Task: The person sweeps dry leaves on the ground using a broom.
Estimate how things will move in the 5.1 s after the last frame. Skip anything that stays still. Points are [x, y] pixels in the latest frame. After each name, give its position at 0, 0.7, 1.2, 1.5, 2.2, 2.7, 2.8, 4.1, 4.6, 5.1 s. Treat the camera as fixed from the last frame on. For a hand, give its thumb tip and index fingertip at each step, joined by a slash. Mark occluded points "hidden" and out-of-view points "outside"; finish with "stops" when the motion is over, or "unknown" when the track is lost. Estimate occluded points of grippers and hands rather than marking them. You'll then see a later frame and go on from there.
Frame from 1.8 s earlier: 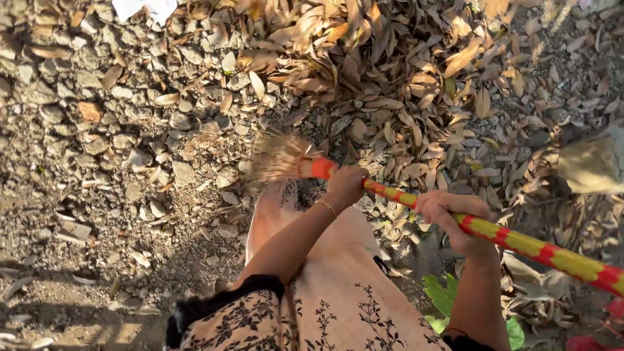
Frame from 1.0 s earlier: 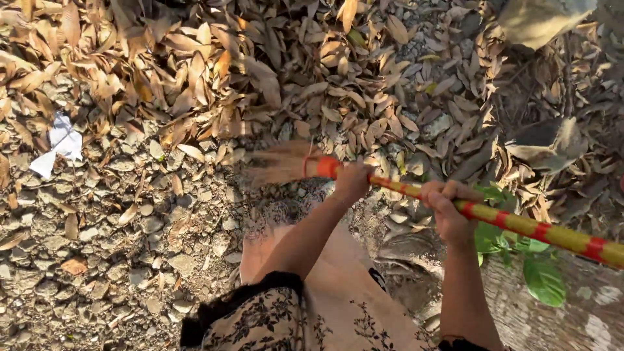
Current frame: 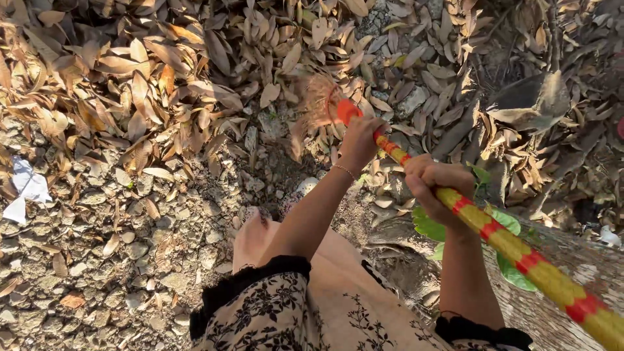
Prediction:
stick broom with red and yellow handle: [392, 150] [400, 144] [483, 135] [479, 209] [439, 89] [401, 91] [395, 72] [449, 57] [437, 82] [554, 157]
left hand: [385, 131]/[386, 131] [382, 136]/[383, 135] [461, 124]/[456, 112] [446, 213]/[456, 214] [413, 83]/[413, 85] [376, 98]/[378, 100] [369, 65]/[374, 68] [421, 62]/[431, 59] [400, 83]/[410, 88] [501, 155]/[511, 154]
right hand: [415, 175]/[437, 192] [432, 153]/[445, 169] [581, 203]/[578, 214] [575, 236]/[561, 241] [506, 139]/[513, 133] [441, 83]/[432, 94] [434, 85]/[423, 91] [546, 94]/[514, 100] [484, 83]/[471, 92] outside

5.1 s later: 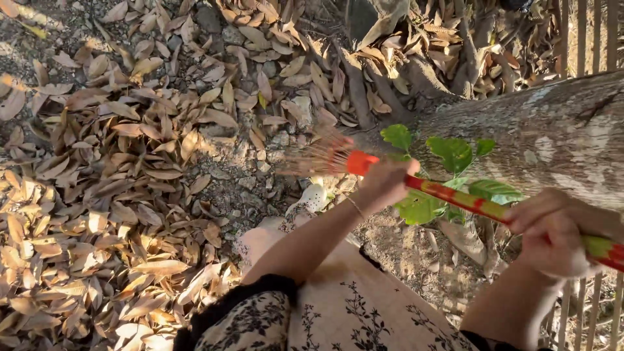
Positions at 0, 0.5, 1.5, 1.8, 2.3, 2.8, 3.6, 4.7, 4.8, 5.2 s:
stick broom with red and yellow handle: [431, 188] [361, 158] [414, 99] [422, 107] [392, 61] [317, 84] [310, 63] [406, 67] [390, 65] [346, 72]
left hand: [401, 182]/[406, 174] [332, 150]/[336, 142] [397, 92]/[398, 92] [398, 122]/[405, 118] [384, 52]/[373, 52] [295, 90]/[290, 83] [295, 76]/[294, 63] [399, 75]/[394, 77] [380, 78]/[379, 80] [335, 81]/[326, 74]
right hand: [543, 217]/[526, 226] [425, 168]/[419, 176] [559, 130]/[536, 143] [486, 100]/[489, 109] [536, 80]/[519, 97] [390, 68]/[386, 78] [350, 39]/[350, 54] [473, 59]/[468, 65] [421, 52]/[415, 63] [408, 63]/[400, 80]

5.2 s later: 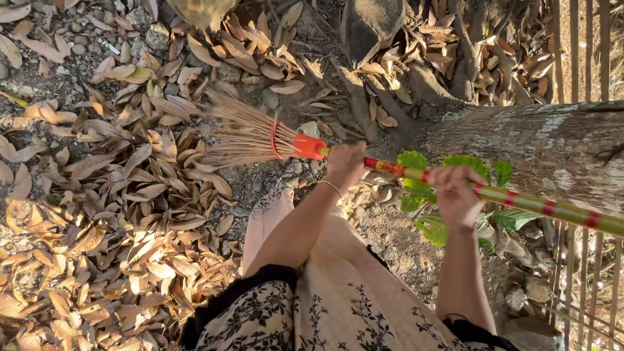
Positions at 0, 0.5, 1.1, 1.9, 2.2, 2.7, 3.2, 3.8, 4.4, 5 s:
stick broom with red and yellow handle: [388, 168] [348, 166] [424, 68] outside [335, 6] outside outside [266, 1] outside [181, 40]
left hand: [371, 164]/[362, 158] [332, 164]/[332, 153] [400, 74]/[400, 66] outside [317, 28]/[314, 17] outside [314, 3]/outside [244, 24]/[239, 8] [258, 11]/outside [186, 72]/[167, 73]
right hand: [457, 175]/[451, 192] [393, 166]/[388, 179] [472, 72]/[453, 75] outside outside outside outside outside outside outside

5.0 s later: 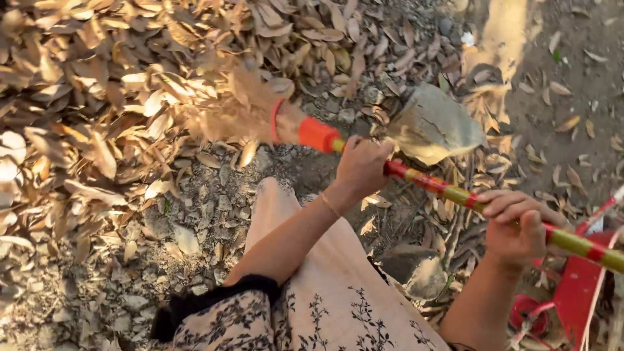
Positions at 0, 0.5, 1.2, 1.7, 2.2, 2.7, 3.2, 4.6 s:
stick broom with red and yellow handle: [417, 177] [346, 137] [366, 124] [375, 73] [382, 100] [415, 48] [389, 73] [269, 43]
left hand: [386, 168]/[384, 155] [338, 123]/[338, 119] [345, 135]/[339, 130] [368, 46]/[362, 48] [358, 106]/[357, 100] [398, 30]/[390, 35] [381, 69]/[378, 70] [282, 40]/[277, 32]
right hand: [521, 212]/[499, 222] [355, 161]/[355, 160] [435, 97]/[437, 115] [392, 110]/[392, 105] [439, 60]/[440, 74] [470, 71]/[471, 80] [420, 79]/[421, 81] [274, 59]/[284, 70]

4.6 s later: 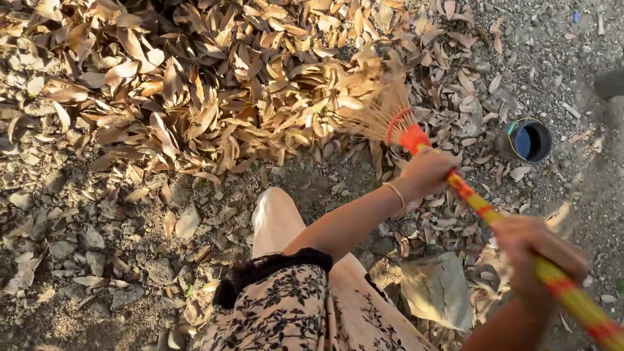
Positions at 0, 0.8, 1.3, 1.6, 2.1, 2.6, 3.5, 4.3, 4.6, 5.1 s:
stick broom with red and yellow handle: [466, 192] [386, 170] [388, 202] [328, 193] [420, 198] [363, 177] [418, 191] [425, 193] [374, 190] [345, 147]
left hand: [447, 179]/[449, 173] [383, 156]/[384, 152] [360, 203]/[357, 201] [315, 184]/[314, 179] [395, 192]/[396, 184] [356, 164]/[355, 162] [418, 174]/[410, 172] [424, 179]/[420, 176] [351, 192]/[355, 177] [341, 141]/[343, 132]
right hand: [513, 235]/[509, 243] [393, 189]/[394, 199] [482, 226]/[484, 239] [352, 202]/[353, 215] [531, 249]/[519, 258] [377, 206]/[385, 217] [435, 243]/[444, 256] [439, 229]/[440, 240] [458, 218]/[460, 226] [352, 160]/[356, 168]

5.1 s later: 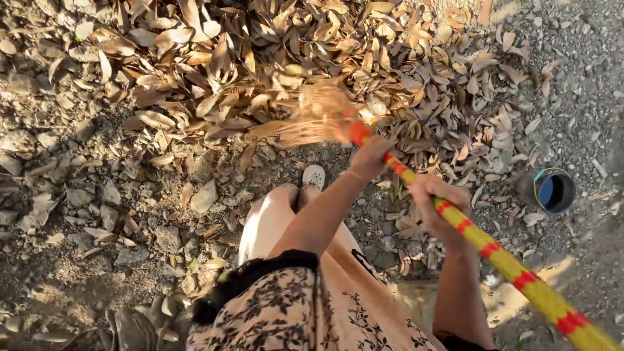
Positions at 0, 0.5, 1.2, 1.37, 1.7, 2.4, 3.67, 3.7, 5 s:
stick broom with red and yellow handle: [399, 169] [420, 183] [452, 160] [372, 161] [408, 124] [394, 114] [322, 101] [331, 97] [398, 112]
left hand: [388, 158]/[393, 150] [387, 185]/[387, 183] [414, 160]/[412, 150] [336, 166]/[337, 162] [380, 124]/[382, 120] [355, 120]/[353, 111] [315, 108]/[318, 101] [325, 102]/[328, 95] [375, 112]/[378, 108]
right hand: [415, 189]/[419, 199] [519, 194]/[520, 208] [558, 165]/[567, 178] [417, 155]/[421, 159] [440, 131]/[435, 137] [486, 95]/[482, 123] [334, 89]/[334, 104] [338, 85]/[338, 101] [474, 137]/[462, 153]

